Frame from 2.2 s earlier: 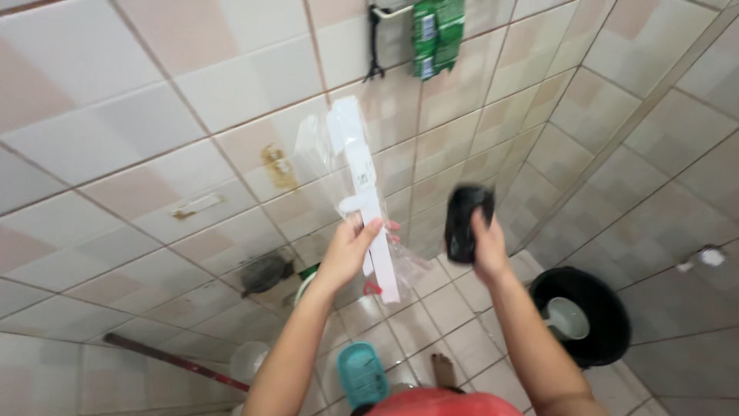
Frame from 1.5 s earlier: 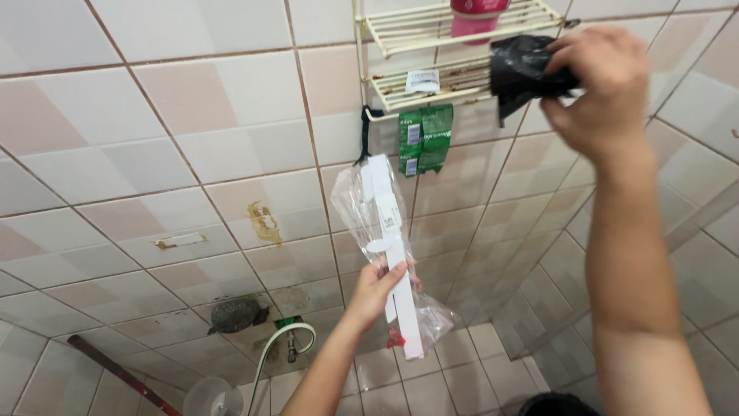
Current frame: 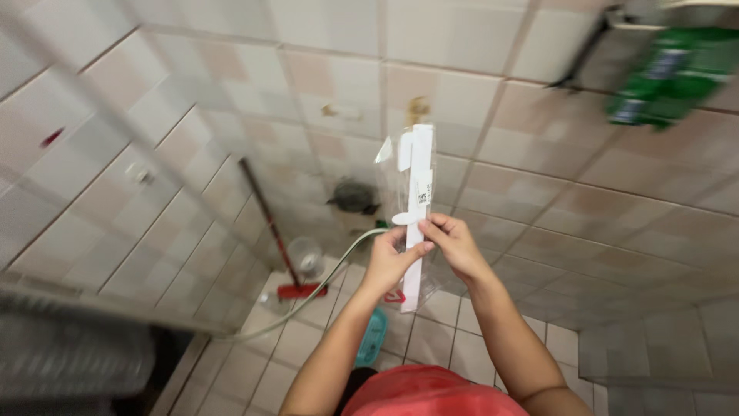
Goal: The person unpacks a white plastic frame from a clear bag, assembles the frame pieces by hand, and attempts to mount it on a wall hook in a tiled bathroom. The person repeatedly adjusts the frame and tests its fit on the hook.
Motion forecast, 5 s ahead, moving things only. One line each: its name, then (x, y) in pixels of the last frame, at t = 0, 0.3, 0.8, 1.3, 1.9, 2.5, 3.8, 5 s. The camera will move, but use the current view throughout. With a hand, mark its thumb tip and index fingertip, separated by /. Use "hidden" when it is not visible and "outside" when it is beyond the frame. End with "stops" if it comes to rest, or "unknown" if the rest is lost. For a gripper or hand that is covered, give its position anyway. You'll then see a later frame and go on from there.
white plastic folding frame: (417, 216) (303, 203) (206, 222) (181, 229) (165, 245) (239, 245) (224, 275) (200, 248)
clear plastic bag: (408, 214) (296, 208) (212, 222) (183, 234) (168, 241) (243, 240) (233, 283) (204, 252)
clear adhesive mounting pads: hidden (369, 237) (280, 223) (254, 253) (221, 294) (272, 306) (260, 357) (253, 284)
left hand: (428, 245)/(425, 231) (326, 212)/(327, 204) (171, 227)/(193, 205) (138, 240)/(150, 226) (142, 232)/(154, 212) (237, 242)/(248, 227) (176, 245)/(188, 235) (171, 249)/(176, 229)
right hand: (420, 221)/(410, 216) (367, 253)/(363, 227) (289, 255)/(294, 255) (268, 243)/(265, 240) (242, 299)/(226, 264) (284, 282)/(283, 279) (276, 328)/(270, 322) (271, 255)/(259, 249)

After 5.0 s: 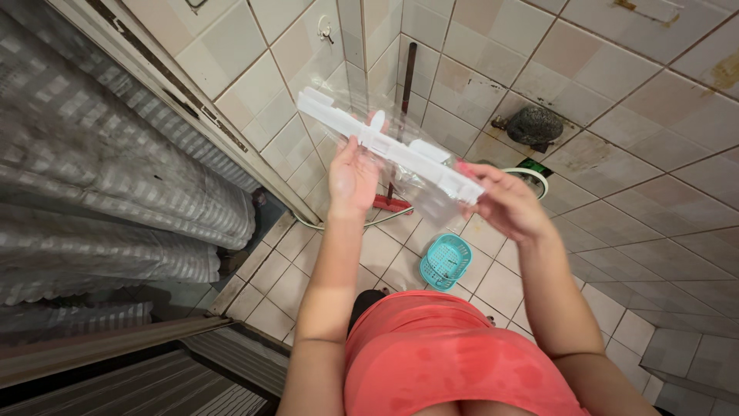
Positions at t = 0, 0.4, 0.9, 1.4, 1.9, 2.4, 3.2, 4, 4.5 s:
white plastic folding frame: (390, 148) (380, 157) (377, 163) (368, 162) (357, 157) (315, 138) (375, 139) (418, 149) (419, 147)
clear plastic bag: (393, 153) (384, 160) (380, 166) (370, 164) (363, 163) (323, 145) (374, 142) (387, 139) (400, 135)
clear adhesive mounting pads: (436, 206) hidden hidden hidden hidden hidden (446, 137) (456, 135) (444, 125)
left hand: (351, 136)/(357, 115) (356, 126)/(367, 115) (342, 105)/(379, 112) (342, 108)/(376, 105) (323, 105)/(356, 96) (250, 128)/(294, 75) (363, 130)/(349, 102) (341, 132)/(338, 113) (361, 144)/(364, 120)
right hand: (484, 185)/(464, 172) (436, 213)/(431, 200) (409, 228)/(408, 224) (398, 235)/(396, 225) (413, 242)/(410, 239) (406, 246)/(406, 215) (453, 182)/(457, 157) (502, 172)/(508, 154) (489, 148)/(512, 128)

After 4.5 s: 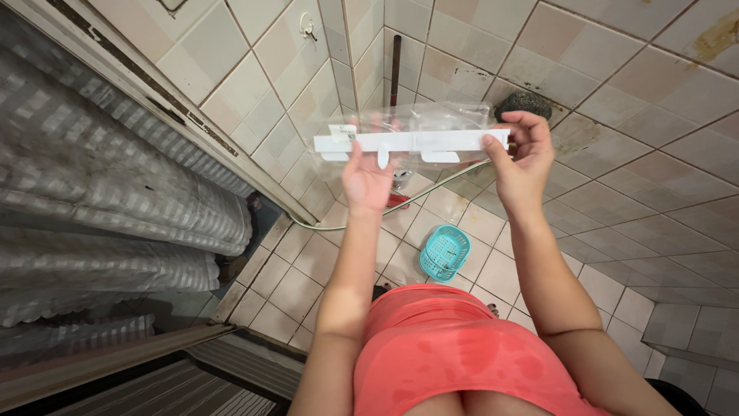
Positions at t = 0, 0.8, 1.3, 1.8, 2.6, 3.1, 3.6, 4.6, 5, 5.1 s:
white plastic folding frame: (412, 142) (482, 127) (484, 156) (476, 144) (528, 76) (602, 57) (583, 144) (680, 90) outside outside
clear plastic bag: (393, 131) (469, 119) (474, 156) (466, 164) (467, 133) (477, 153) (385, 109) (508, 102) (558, 103) (573, 104)
left hand: (353, 143)/(355, 118) (461, 244)/(464, 211) (445, 205)/(454, 180) (431, 200)/(437, 172) (423, 215)/(424, 185) (437, 221)/(439, 191) (451, 163)/(428, 142) (379, 140)/(387, 126) (439, 164)/(448, 165) (449, 162)/(458, 165)
right hand: (484, 138)/(506, 116) (577, 79)/(593, 64) (531, 101)/(539, 75) (507, 123)/(511, 99) outside outside (567, 123)/(542, 109) (638, 60)/(626, 65) (682, 19)/(672, 31) (688, 16)/(682, 31)

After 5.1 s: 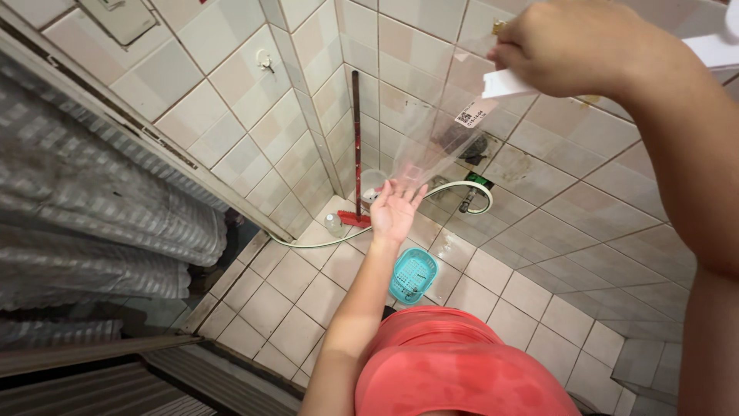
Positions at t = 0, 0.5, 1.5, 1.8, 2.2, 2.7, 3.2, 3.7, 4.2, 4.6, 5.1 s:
white plastic folding frame: (699, 53) (681, 54) outside outside outside outside outside outside (543, 205) (499, 199) (472, 202)
clear plastic bag: (439, 125) (514, 101) (697, 114) (727, 98) (737, 81) outside hidden hidden hidden hidden hidden
clear adhesive mounting pads: hidden hidden (735, 217) outside outside outside outside outside (556, 112) (477, 122) (476, 155)
left hand: (385, 181)/(392, 183) (393, 182)/(410, 173) (686, 192)/(698, 205) (726, 195)/(736, 208) outside outside unknown
right hand: (499, 56)/(509, 67) (690, 6)/(678, 26) outside outside outside outside outside outside (560, 118)/(560, 121) (487, 126)/(497, 141) (482, 147)/(476, 152)

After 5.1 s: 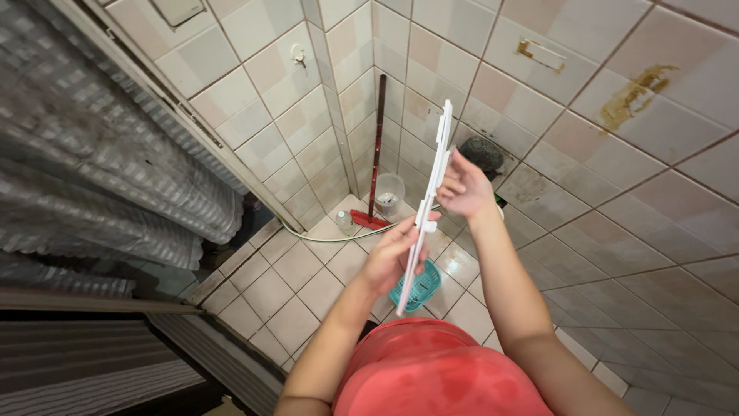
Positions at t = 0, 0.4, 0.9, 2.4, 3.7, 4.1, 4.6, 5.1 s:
white plastic folding frame: (426, 208) (398, 181) (399, 183) (418, 174) (303, 124) (319, 111) (318, 102) (313, 104)
clear adhesive mounting pads: (450, 162) (440, 184) hidden (487, 219) hidden hidden hidden hidden
left hand: (415, 232)/(434, 218) (387, 209)/(387, 189) (374, 194)/(380, 183) (351, 193)/(348, 167) (268, 123)/(268, 126) (286, 115)/(286, 121) (290, 109)/(289, 99) (284, 104)/(288, 94)
right hand: (458, 154)/(450, 158) (446, 175)/(443, 179) (409, 194)/(408, 194) (479, 176)/(461, 178) (328, 120)/(321, 131) (351, 98)/(342, 110) (354, 89)/(346, 103) (343, 94)/(336, 109)

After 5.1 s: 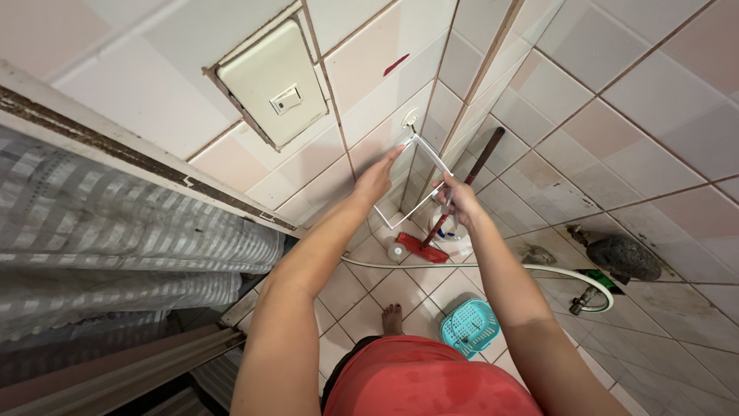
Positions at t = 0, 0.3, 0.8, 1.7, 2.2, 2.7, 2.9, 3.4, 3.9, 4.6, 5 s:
white plastic folding frame: (408, 181) (397, 179) (395, 165) (408, 179) (409, 179) (406, 174) (405, 175) (393, 188) (389, 193) (369, 197) (372, 183)
left hand: (374, 183)/(378, 167) (373, 183)/(377, 165) (378, 181)/(376, 166) (387, 176)/(417, 159) (386, 173)/(401, 158) (387, 163)/(400, 152) (386, 164)/(399, 153) (377, 176)/(391, 165) (376, 179)/(387, 167) (376, 180)/(390, 164) (376, 180)/(393, 163)
right hand: (446, 171)/(434, 187) (400, 183)/(390, 196) (382, 188)/(376, 196) (453, 164)/(443, 181) (454, 165)/(441, 181) (454, 162)/(441, 178) (453, 162)/(440, 178) (439, 175)/(427, 191) (434, 182)/(422, 197) (370, 203)/(364, 217) (349, 199)/(350, 213)

